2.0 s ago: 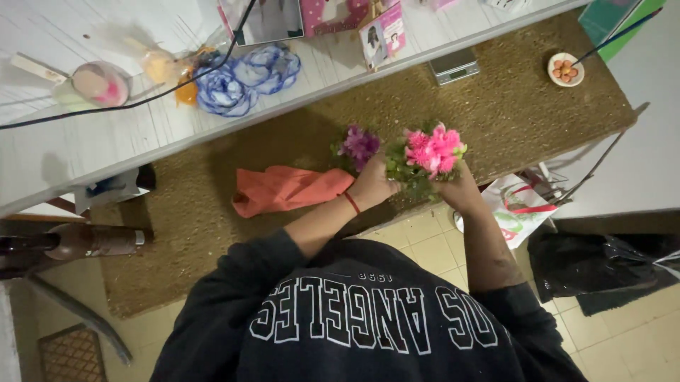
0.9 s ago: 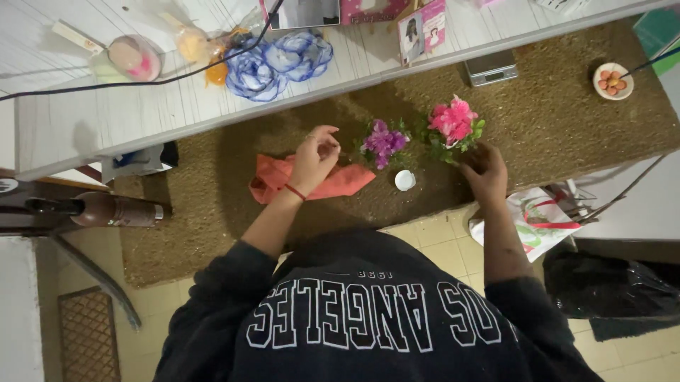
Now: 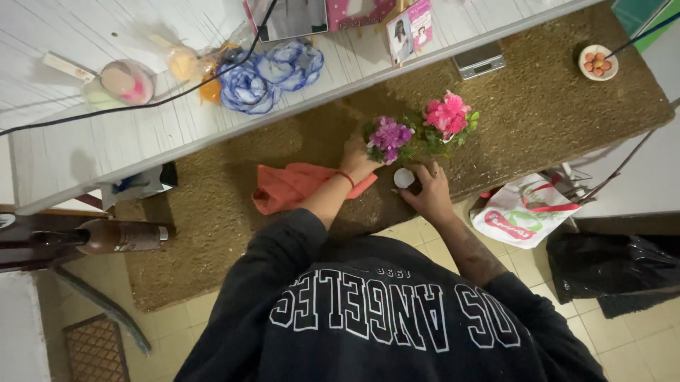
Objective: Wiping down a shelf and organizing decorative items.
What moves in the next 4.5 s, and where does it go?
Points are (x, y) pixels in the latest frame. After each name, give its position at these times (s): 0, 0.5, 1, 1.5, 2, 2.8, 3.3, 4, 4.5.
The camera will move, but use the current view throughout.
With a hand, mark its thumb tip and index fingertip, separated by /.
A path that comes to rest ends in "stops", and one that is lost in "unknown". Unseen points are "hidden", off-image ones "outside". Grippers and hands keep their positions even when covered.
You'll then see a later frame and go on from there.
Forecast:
purple artificial flower in white pot: (389, 139) (368, 119) (296, 119) (289, 125) (287, 132) (280, 135) (268, 139) (269, 143) (257, 151)
broken white pot base piece: (404, 178) (405, 168) (379, 152) (368, 144) (365, 136) (359, 135) (369, 137) (362, 139) (356, 138)
left hand: (392, 156)/(377, 124) (380, 156)/(373, 130) (330, 141)/(325, 121) (325, 141)/(323, 124) (330, 145)/(329, 131) (323, 142)/(324, 137) (315, 147)/(321, 139) (323, 153)/(324, 141) (323, 156)/(313, 142)
right hand: (395, 194)/(406, 167) (397, 185)/(410, 164) (371, 180)/(366, 145) (345, 169)/(360, 139) (334, 163)/(353, 121) (334, 156)/(345, 113) (334, 167)/(350, 114) (322, 174)/(336, 115) (320, 168)/(331, 114)

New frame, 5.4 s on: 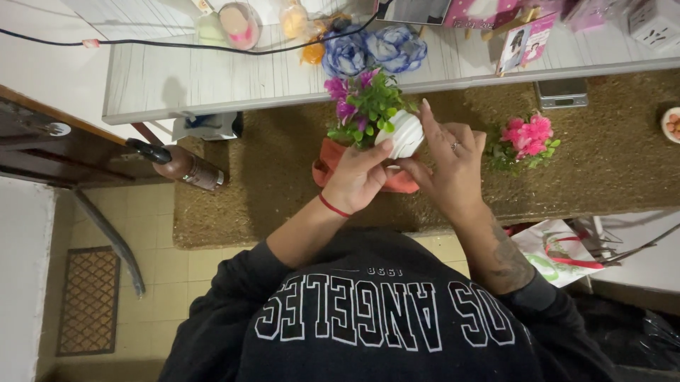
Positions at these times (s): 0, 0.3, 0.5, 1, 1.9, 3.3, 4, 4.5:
purple artificial flower in white pot: (374, 112) (373, 111) (372, 112) (371, 113) (367, 115) (391, 127) stops
left hand: (391, 141)/(393, 129) (391, 141)/(392, 127) (390, 143)/(391, 127) (390, 143)/(390, 127) (390, 145)/(390, 128) (389, 169)/(396, 149) (394, 162)/(402, 149) (396, 170)/(399, 146)
right hand: (390, 160)/(421, 106) (396, 156)/(430, 104) (398, 153)/(431, 103) (401, 154)/(423, 106) (399, 156)/(419, 104) (379, 184)/(422, 110) (374, 185)/(421, 116) (376, 179)/(423, 128)

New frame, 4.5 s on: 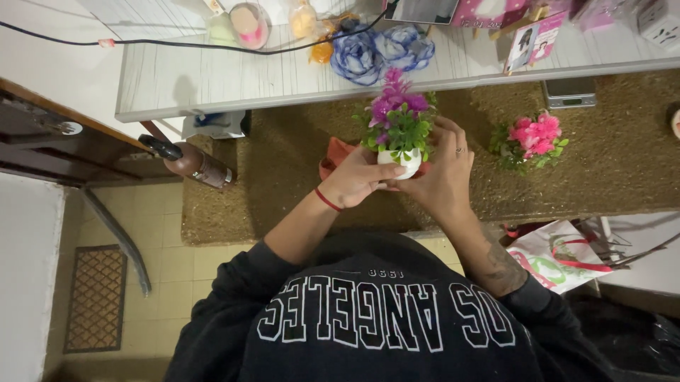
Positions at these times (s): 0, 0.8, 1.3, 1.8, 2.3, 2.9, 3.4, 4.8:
purple artificial flower in white pot: (399, 126) (459, 156) (488, 193) (493, 195) (497, 199) (490, 198) stops
coral cleaning cloth: (336, 158) (336, 158) (336, 158) (336, 158) (336, 158) (336, 158) (336, 158) (352, 165)
left hand: (402, 170)/(405, 147) (437, 184)/(437, 159) (477, 214)/(474, 191) (474, 208)/(471, 192) (477, 209)/(472, 196) (459, 208)/(470, 167) (454, 207)/(464, 167) (160, 173)/(169, 179)
right hand: (382, 180)/(429, 129) (438, 186)/(466, 160) (465, 223)/(485, 205) (471, 215)/(489, 203) (469, 213)/(490, 194) (472, 217)/(495, 197) (472, 222)/(497, 201) (339, 177)/(336, 164)

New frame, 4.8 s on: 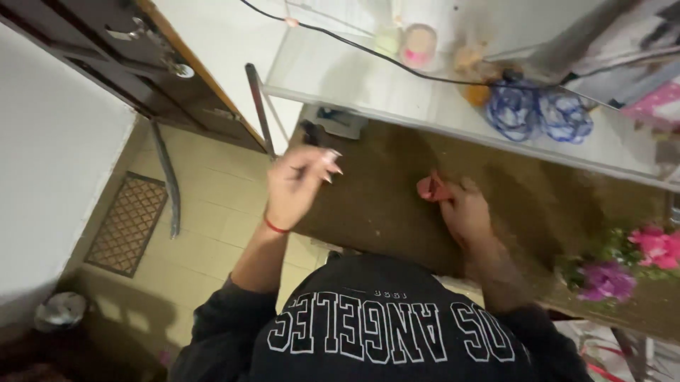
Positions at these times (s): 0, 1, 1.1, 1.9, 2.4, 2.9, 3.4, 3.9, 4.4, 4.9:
coral cleaning cloth: (435, 189) (326, 43) (325, 42) (331, 49) (345, 70) (435, 137) (419, 164) (371, 177) stops
brown spray bottle: (310, 136) (310, 136) (310, 136) (310, 136) (310, 136) (310, 136) (310, 136) (311, 153) (329, 162) (362, 155)
left hand: (329, 156)/(333, 163) (290, 102)/(277, 72) (288, 101)/(276, 72) (267, 93)/(272, 90) (278, 108)/(275, 110) (310, 122)/(307, 112) (315, 148)/(261, 95) (335, 168)/(312, 147) (336, 187)/(338, 178) (353, 156)/(381, 170)
right hand: (442, 201)/(442, 187) (316, 82)/(301, 54) (310, 78)/(299, 49) (354, 80)/(333, 65) (377, 104)/(346, 87) (456, 126)/(452, 117) (424, 154)/(418, 141) (334, 165)/(334, 121) (326, 152)/(315, 116) (334, 98)/(335, 98)

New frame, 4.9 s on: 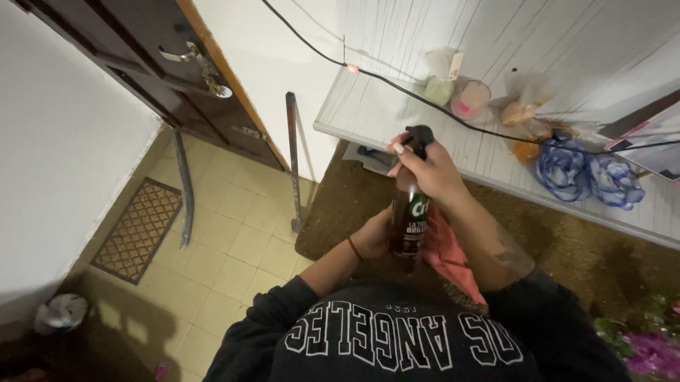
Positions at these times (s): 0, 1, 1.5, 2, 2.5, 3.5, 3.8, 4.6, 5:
coral cleaning cloth: (447, 253) (447, 253) (447, 253) (421, 219) (417, 128) (383, 79) (402, 102) (483, 186) (510, 224)
brown spray bottle: (410, 199) (420, 217) (393, 202) (364, 192) (374, 193) (378, 206) (376, 200) (407, 207) (407, 212)
left hand: (398, 197)/(423, 212) (416, 206)/(426, 218) (396, 241)/(384, 191) (379, 212)/(357, 187) (392, 227)/(373, 187) (392, 232)/(373, 193) (399, 227)/(378, 193) (417, 230)/(398, 194) (414, 234)/(397, 197)
right hand: (395, 147)/(393, 144) (395, 173)/(400, 160) (378, 204)/(385, 172) (418, 239)/(406, 216) (410, 156)/(405, 135) (376, 103)/(377, 78) (395, 125)/(397, 98) (467, 182)/(465, 171) (493, 202)/(475, 187)

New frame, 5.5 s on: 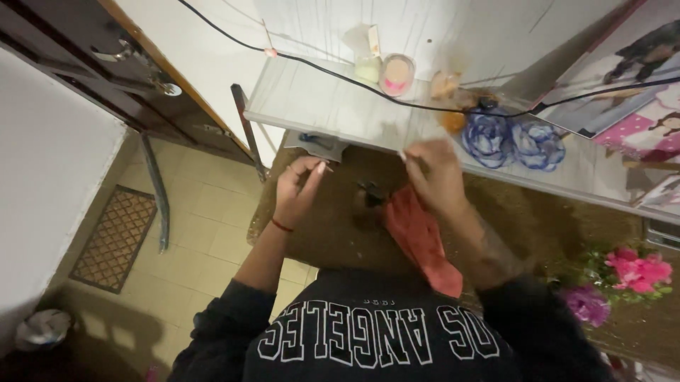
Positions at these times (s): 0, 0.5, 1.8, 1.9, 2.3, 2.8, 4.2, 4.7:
wrapped pale green candle with tag: (368, 69) (371, 60) (312, 151) (308, 156) (317, 181) (447, 237) (437, 202) (437, 202)
round pink candle: (397, 75) hidden (399, 64) (399, 66) (399, 59) (474, 202) (463, 223) (463, 223)
blue and white flower ornament: (538, 145) (538, 145) (538, 145) (538, 145) (538, 145) (538, 145) (510, 130) (518, 195)
left hand: (324, 170)/(327, 166) (319, 155)/(320, 153) (328, 170)/(320, 158) (324, 174)/(316, 164) (338, 205)/(334, 177) (440, 258)/(437, 233) (418, 211)/(415, 186) (443, 178)/(450, 167)
right hand: (405, 160)/(404, 151) (381, 73)/(391, 56) (380, 76)/(403, 63) (390, 73)/(411, 54) (386, 66)/(415, 46) (457, 209)/(492, 187) (489, 150)/(497, 132) (496, 212)/(505, 199)

